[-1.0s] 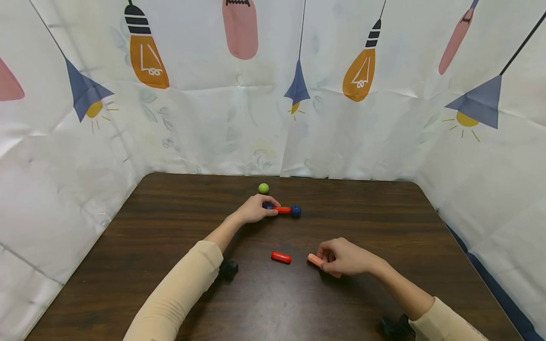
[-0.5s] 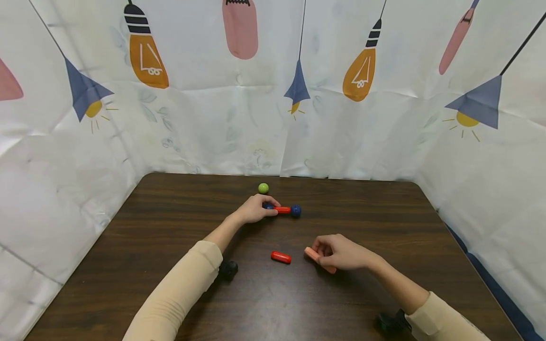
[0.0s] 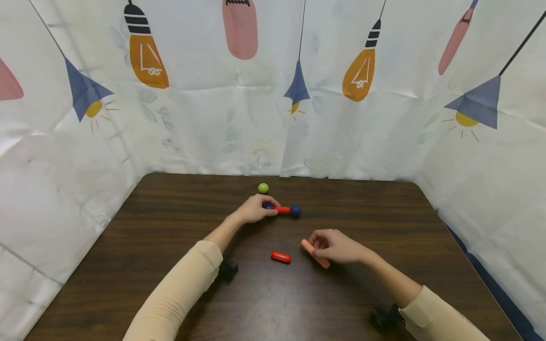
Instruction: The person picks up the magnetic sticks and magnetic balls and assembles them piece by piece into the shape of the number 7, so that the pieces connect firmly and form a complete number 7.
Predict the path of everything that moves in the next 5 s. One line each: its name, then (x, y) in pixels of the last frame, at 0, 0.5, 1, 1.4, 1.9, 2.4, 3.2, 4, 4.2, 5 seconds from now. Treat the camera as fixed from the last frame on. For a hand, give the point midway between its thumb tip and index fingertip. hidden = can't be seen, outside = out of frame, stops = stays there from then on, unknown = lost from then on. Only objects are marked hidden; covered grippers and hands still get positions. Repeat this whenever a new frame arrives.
long peach magnetic stick: (316, 254) (311, 243) (309, 239) (308, 236) (303, 231) (297, 229) (292, 228) stops
right hand: (304, 253) (299, 242) (298, 236) (298, 232) (295, 228) (290, 226) (285, 226) stops

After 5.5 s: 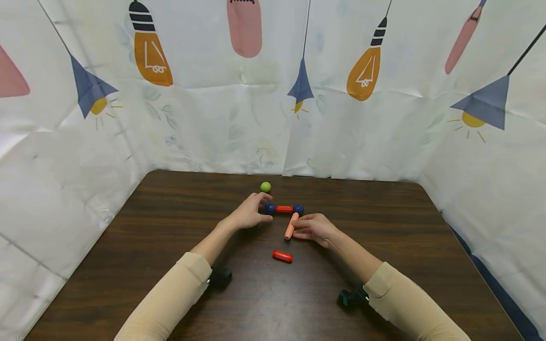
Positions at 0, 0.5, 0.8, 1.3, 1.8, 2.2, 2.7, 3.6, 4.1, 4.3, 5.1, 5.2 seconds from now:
left hand: (263, 210) (266, 231) (269, 245) (273, 256) (274, 261) (273, 262) (272, 258) (271, 252) stops

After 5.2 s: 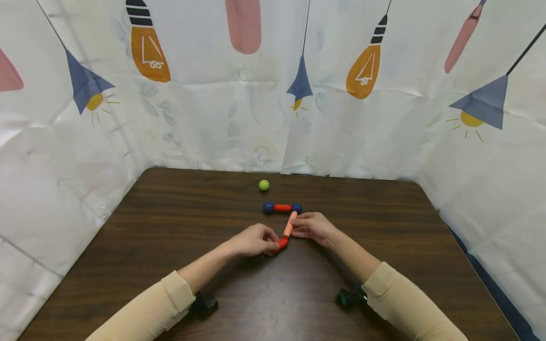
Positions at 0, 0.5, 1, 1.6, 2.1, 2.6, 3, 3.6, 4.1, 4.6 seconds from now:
short red magnetic stick: (280, 244) (280, 246) (279, 250) (278, 250) (277, 251) (277, 251) (276, 253) stops

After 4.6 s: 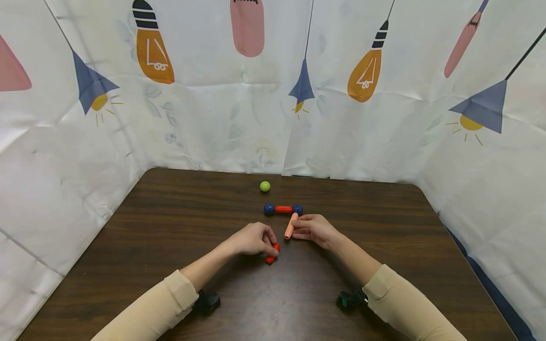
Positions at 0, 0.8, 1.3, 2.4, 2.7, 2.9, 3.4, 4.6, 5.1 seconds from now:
short red magnetic stick: (273, 254) (273, 254) (273, 249) (278, 246) (280, 246) (281, 246) (284, 246) stops
left hand: (267, 252) (266, 256) (267, 250) (271, 246) (271, 247) (273, 247) (276, 245) (273, 241) (264, 237)

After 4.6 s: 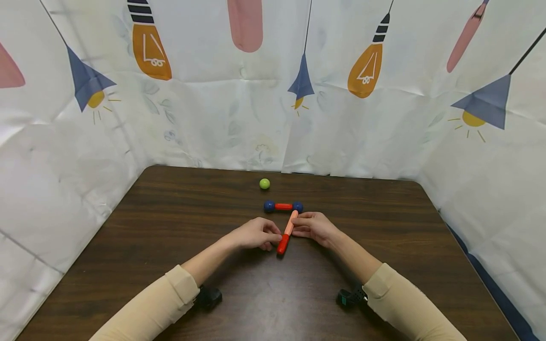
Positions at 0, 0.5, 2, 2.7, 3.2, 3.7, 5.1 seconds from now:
left hand: (272, 239) (263, 234) (261, 213) (262, 199) (261, 191) (257, 180) (260, 182)

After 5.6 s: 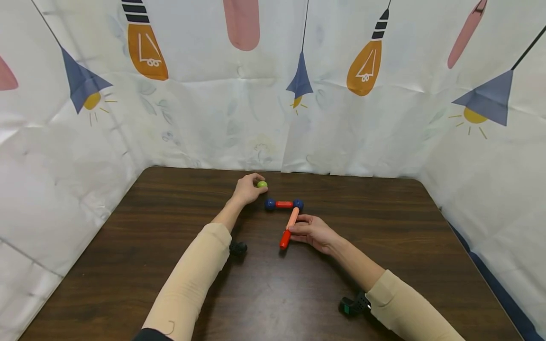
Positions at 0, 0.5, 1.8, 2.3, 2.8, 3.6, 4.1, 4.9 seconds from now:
green magnetic ball: (262, 186) (258, 188) (261, 201) (269, 211) (275, 223) (278, 246) (276, 254) (278, 253)
left hand: (257, 184) (252, 187) (255, 200) (264, 211) (271, 223) (274, 248) (271, 256) (271, 254)

